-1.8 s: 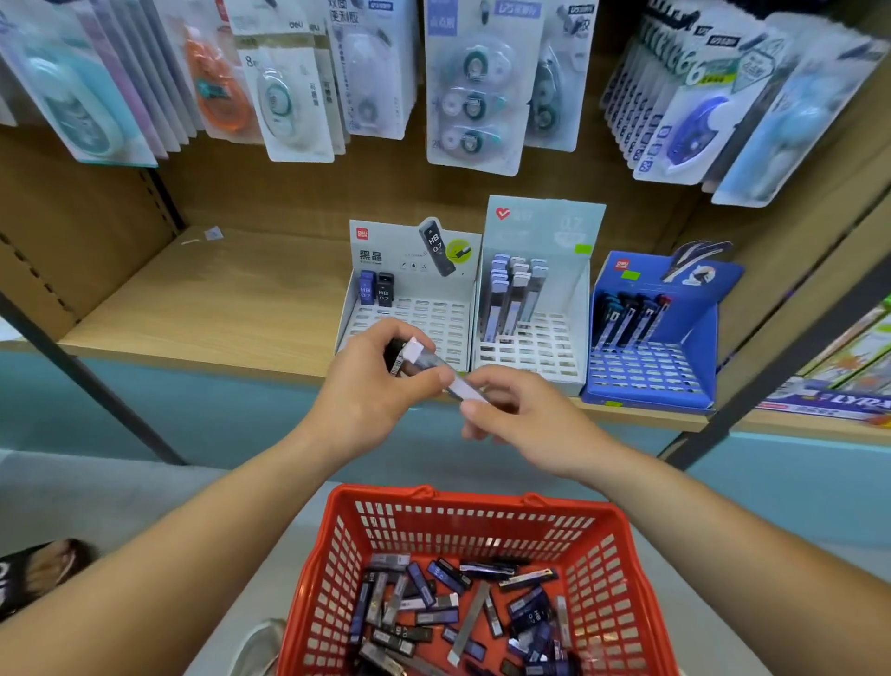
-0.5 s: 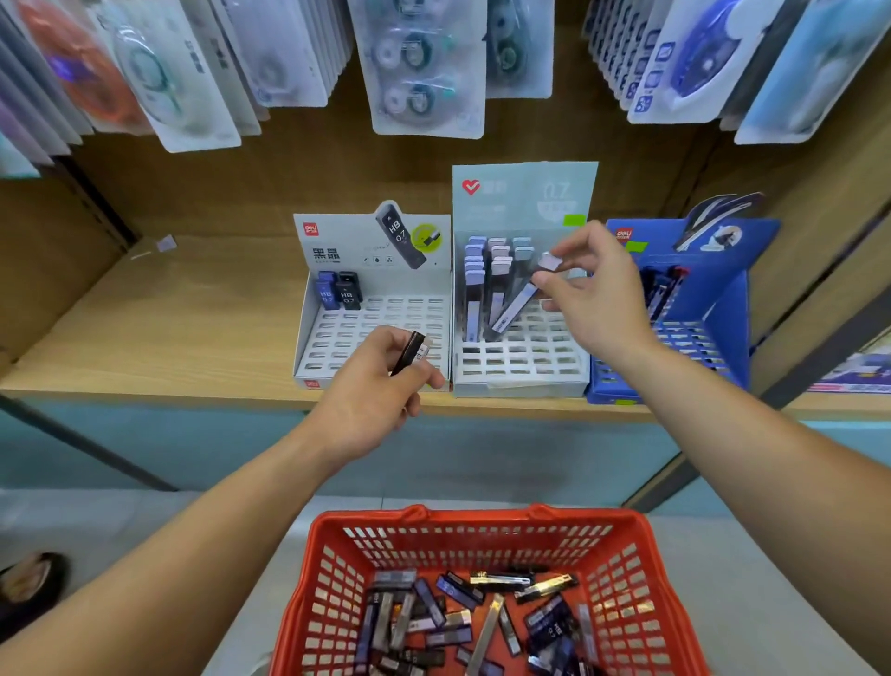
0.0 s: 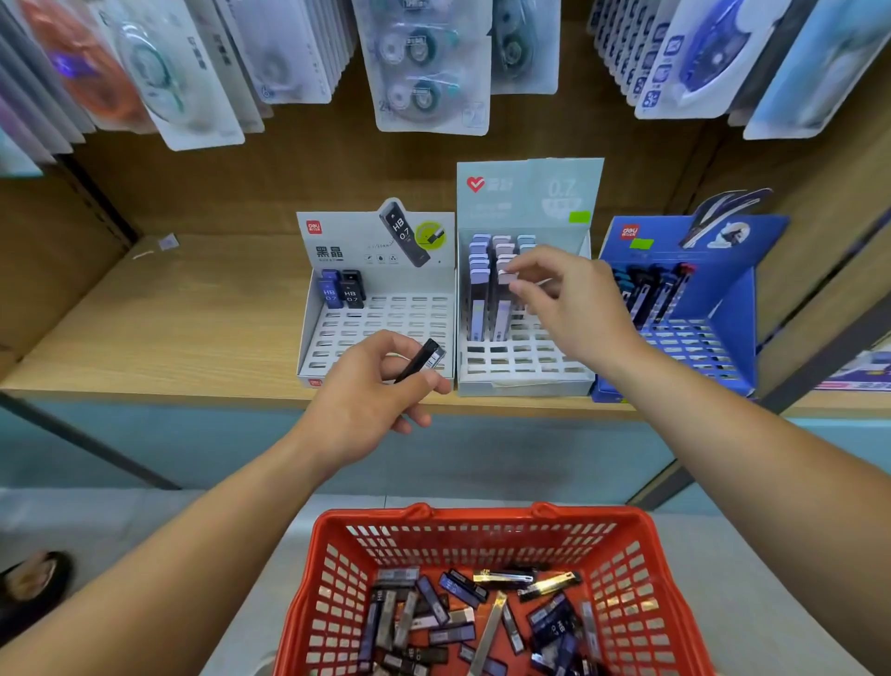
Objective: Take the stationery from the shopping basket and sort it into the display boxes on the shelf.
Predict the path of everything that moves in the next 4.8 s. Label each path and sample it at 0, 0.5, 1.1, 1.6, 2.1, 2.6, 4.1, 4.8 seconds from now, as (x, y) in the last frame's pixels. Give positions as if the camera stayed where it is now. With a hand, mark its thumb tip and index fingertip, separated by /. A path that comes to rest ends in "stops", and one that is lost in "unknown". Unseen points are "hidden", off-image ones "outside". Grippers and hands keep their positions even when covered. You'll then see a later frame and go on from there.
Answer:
long black lead case: (420, 361) (425, 360) (477, 384) (473, 366) (556, 393) (669, 366) (661, 314) (645, 312)
left hand: (434, 370)/(423, 362) (440, 370)/(425, 366) (469, 405)/(482, 375) (472, 358)/(456, 333) (544, 370)/(543, 348) (661, 377)/(649, 360) (620, 400)/(617, 355) (619, 402)/(616, 352)
right hand: (515, 281)/(505, 271) (515, 292)/(502, 274) (509, 357)/(500, 356) (489, 414)/(505, 395) (574, 415)/(539, 410) (685, 331)/(677, 316) (683, 296)/(671, 284) (652, 288)/(643, 274)

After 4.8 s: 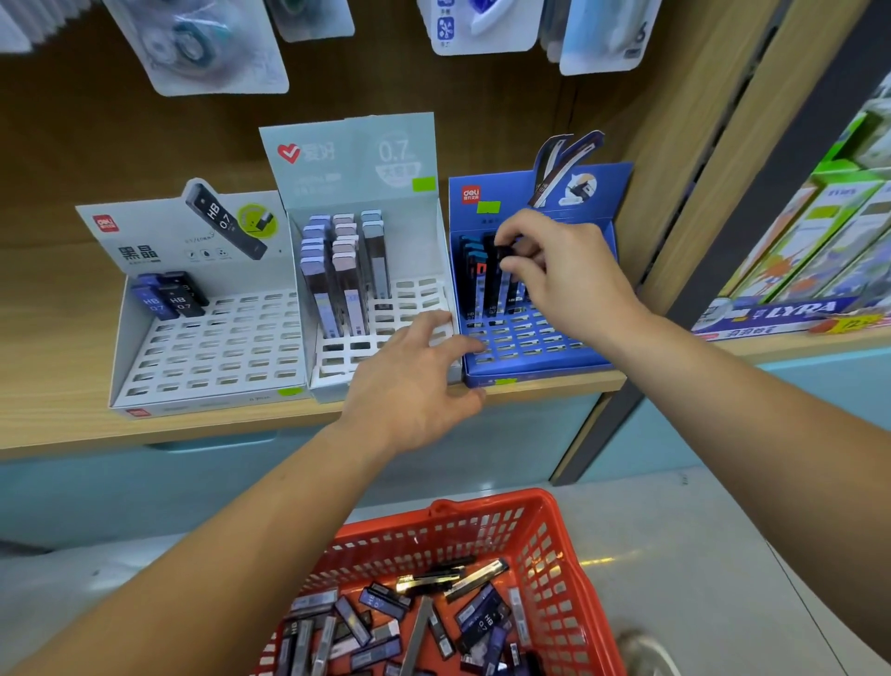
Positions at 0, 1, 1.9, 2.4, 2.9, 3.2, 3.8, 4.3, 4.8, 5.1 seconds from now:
short purple lead case: hidden hidden hidden hidden hidden hidden (392, 619) (388, 618) (379, 621) (372, 634)
left hand: (489, 385)/(485, 330) (420, 474)/(416, 437) (356, 666)/(331, 603) (337, 661)/(330, 597) (346, 664)/(330, 623) (339, 656)/(329, 629) (351, 622)/(352, 623) (369, 621)/(369, 619) (378, 607)/(379, 615) (363, 619)/(368, 614)
right hand: (506, 256)/(496, 242) (511, 436)/(529, 412) (433, 613)/(452, 562) (383, 650)/(417, 585) (359, 659)/(395, 596) (362, 657)/(383, 601) (370, 628)/(377, 613) (372, 620)/(369, 616) (378, 633)/(385, 616) (384, 621)/(373, 609)

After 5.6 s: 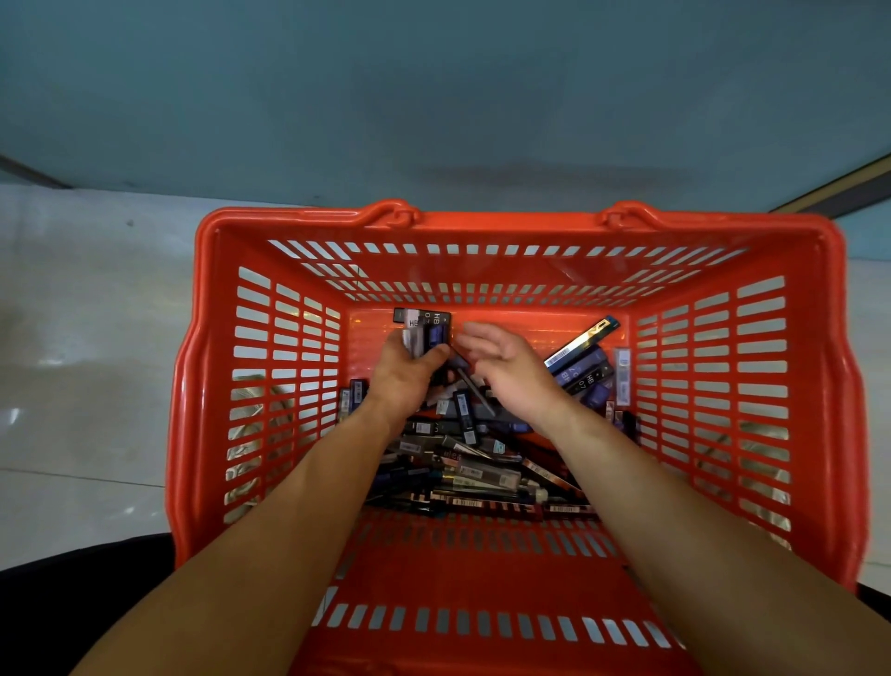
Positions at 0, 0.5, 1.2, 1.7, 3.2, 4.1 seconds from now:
bunch of pencil lead cases: (426, 340) (454, 339) hidden hidden hidden hidden
short purple lead case: (437, 336) (480, 342) hidden hidden hidden hidden
left hand: (443, 347)/(439, 341) (485, 362)/(497, 354) unknown
right hand: (479, 371)/(462, 327) (485, 345)/(476, 322) unknown

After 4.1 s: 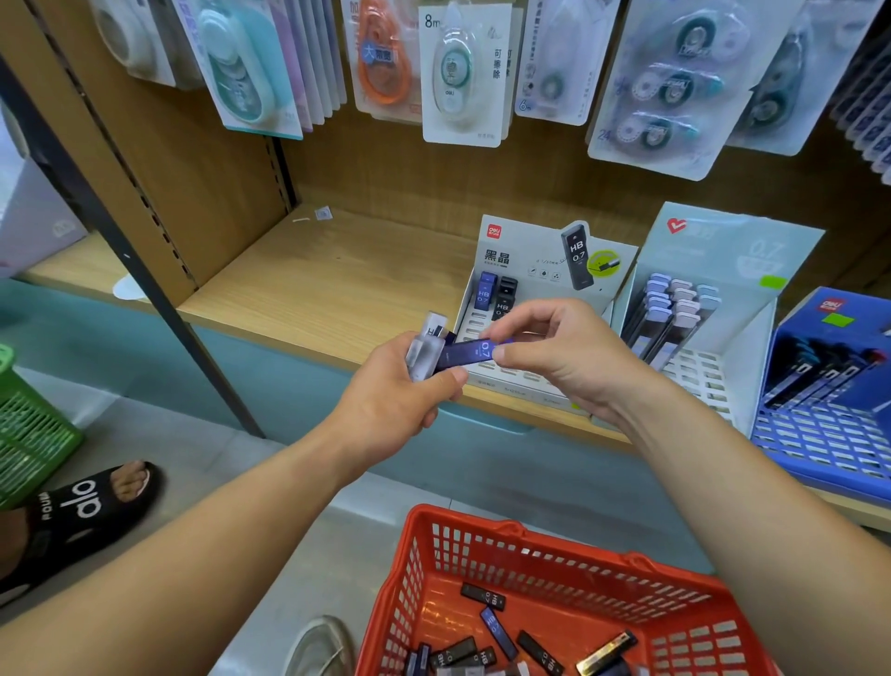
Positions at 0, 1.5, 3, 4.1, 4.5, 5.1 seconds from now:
bunch of pencil lead cases: (426, 351) (389, 357) (450, 364) (438, 353) (454, 362) (500, 371)
short purple lead case: (466, 353) (482, 304) stops
clear HB lead case: (433, 329) (405, 340) (538, 290) (527, 294) stops
long navy lead case: hidden (406, 355) (460, 364) (453, 356) (462, 395) (562, 375)
left hand: (463, 366)/(455, 357) (407, 365)/(405, 365) (466, 369)/(469, 366) (461, 358)/(469, 354) (486, 368)/(493, 367) (531, 378)/(533, 389)
right hand: (491, 361)/(489, 338) (481, 291)/(474, 282) (547, 277)/(544, 270) (528, 296)/(526, 275) (484, 339)/(477, 338) (586, 348)/(586, 326)

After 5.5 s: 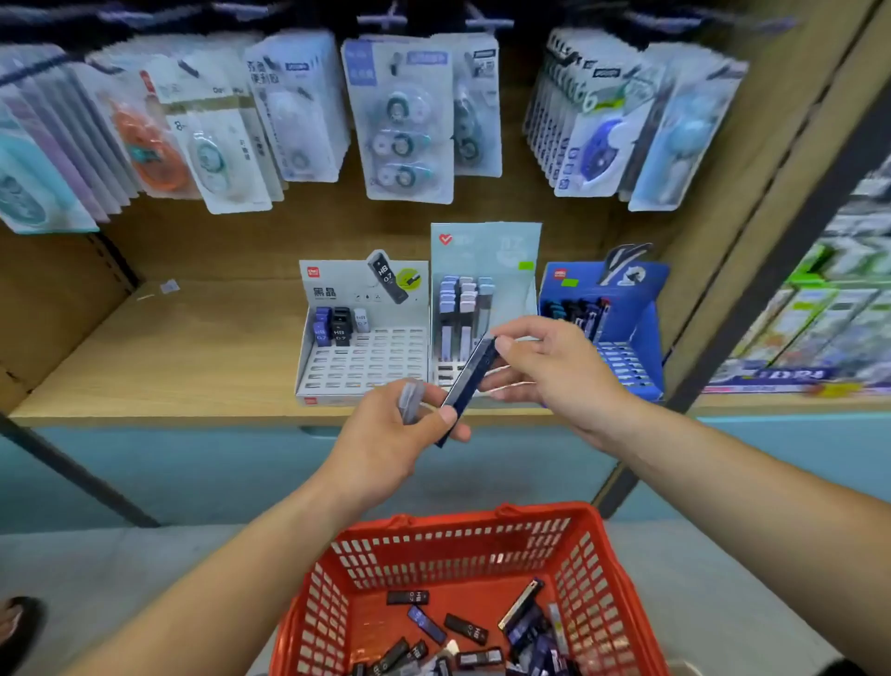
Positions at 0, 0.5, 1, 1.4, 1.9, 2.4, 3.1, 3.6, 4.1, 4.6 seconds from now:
bunch of pencil lead cases: (409, 400) (481, 365) (533, 364) (545, 366) (549, 382) stops
long navy lead case: (466, 387) (556, 398) (625, 405) (620, 340) (611, 329) (607, 330) (599, 330) stops
left hand: (445, 403)/(445, 406) (526, 367)/(519, 360) (566, 373)/(561, 377) (555, 368)/(559, 372) (559, 385)/(563, 383) stops
right hand: (497, 342)/(488, 344) (566, 406)/(568, 402) (605, 391)/(594, 337) (624, 318)/(625, 305) (618, 314)/(621, 300) (613, 313)/(613, 303) (600, 312)/(592, 305) stops

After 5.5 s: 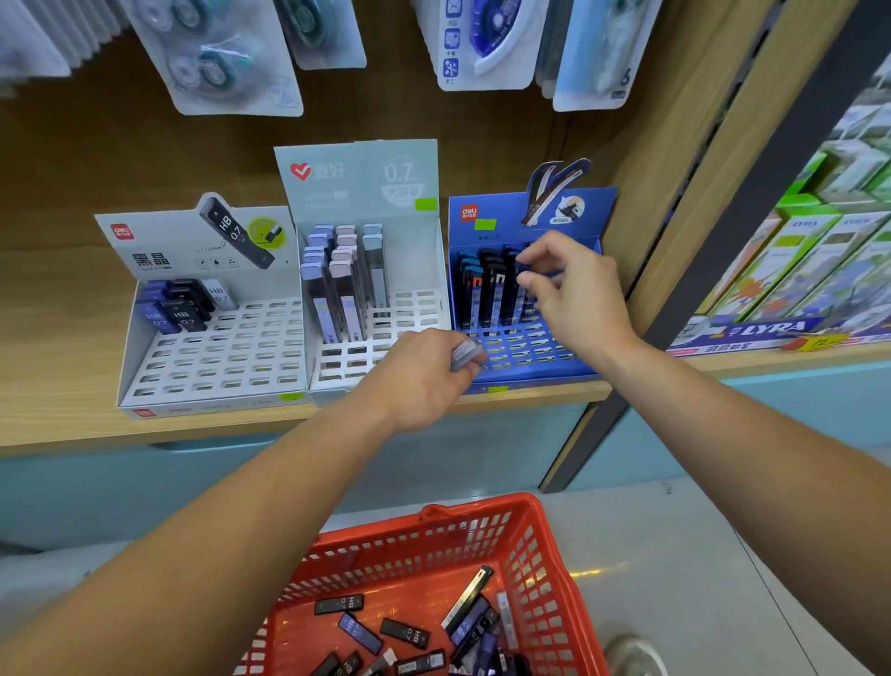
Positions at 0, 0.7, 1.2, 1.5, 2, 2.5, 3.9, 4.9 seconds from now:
bunch of pencil lead cases: (465, 353) (336, 466) hidden hidden hidden hidden hidden hidden
clear HB lead case: hidden (365, 460) (327, 455) (352, 428) (362, 412) (329, 421) (203, 300) hidden
clear HB lead case: hidden hidden (220, 439) (254, 408) (280, 391) (263, 419) (140, 377) (199, 308)
left hand: (472, 360)/(483, 362) (381, 481)/(429, 475) (309, 441)/(317, 467) (338, 413)/(340, 410) (342, 410)/(347, 416) (279, 420)/(284, 420) (142, 374)/(158, 366) (182, 395)/(181, 355)
right hand: (524, 273)/(519, 263) (395, 421)/(362, 416) (395, 451)/(367, 449) (380, 422)/(381, 441) (369, 417)/(371, 419) (334, 394)/(320, 365) (199, 289)/(195, 273) (201, 285)/(196, 284)

